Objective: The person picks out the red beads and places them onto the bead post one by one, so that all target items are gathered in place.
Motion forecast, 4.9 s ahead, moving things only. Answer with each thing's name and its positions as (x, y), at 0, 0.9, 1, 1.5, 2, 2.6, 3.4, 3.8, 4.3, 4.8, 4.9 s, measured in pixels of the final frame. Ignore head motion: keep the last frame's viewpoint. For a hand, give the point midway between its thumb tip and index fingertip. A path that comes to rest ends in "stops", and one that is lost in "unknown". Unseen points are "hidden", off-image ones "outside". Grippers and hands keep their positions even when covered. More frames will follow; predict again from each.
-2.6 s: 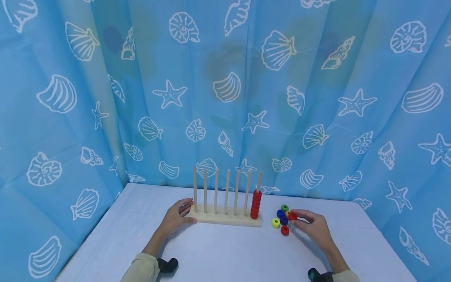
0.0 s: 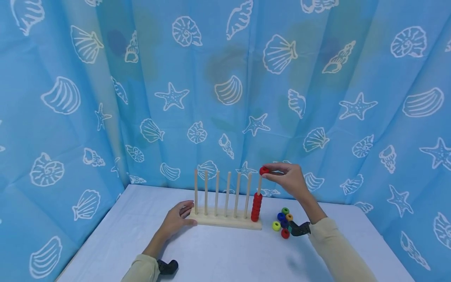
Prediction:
red wooden bead: (264, 170) (261, 179) (261, 180) (260, 188) stops
right hand: (266, 170) (263, 177) (263, 179) (262, 185) (262, 187) (262, 189) (266, 188) (277, 194) (284, 208) (284, 217) (285, 218)

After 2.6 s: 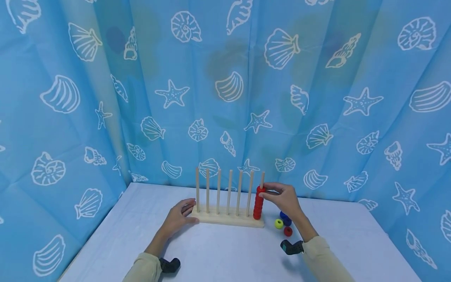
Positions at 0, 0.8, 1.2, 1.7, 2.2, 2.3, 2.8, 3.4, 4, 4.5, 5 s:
red wooden bead: (288, 231) (288, 231) (288, 231) (288, 231) (288, 231) (288, 231) (288, 231) (289, 230) (288, 230) (289, 227) (287, 209)
right hand: (264, 187) (268, 186) (279, 192) (286, 207) (286, 215) (287, 216) (288, 220) (288, 225) (287, 226) (288, 222) (286, 205)

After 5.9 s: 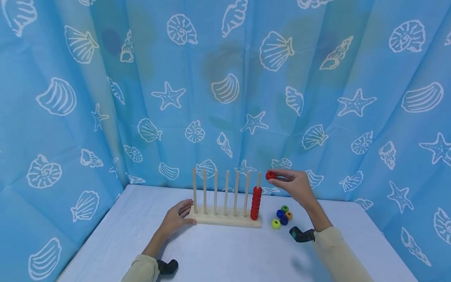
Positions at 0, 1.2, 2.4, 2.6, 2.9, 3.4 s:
red wooden bead: (271, 175) (261, 169) (258, 183) stops
right hand: (272, 174) (263, 168) (261, 180) stops

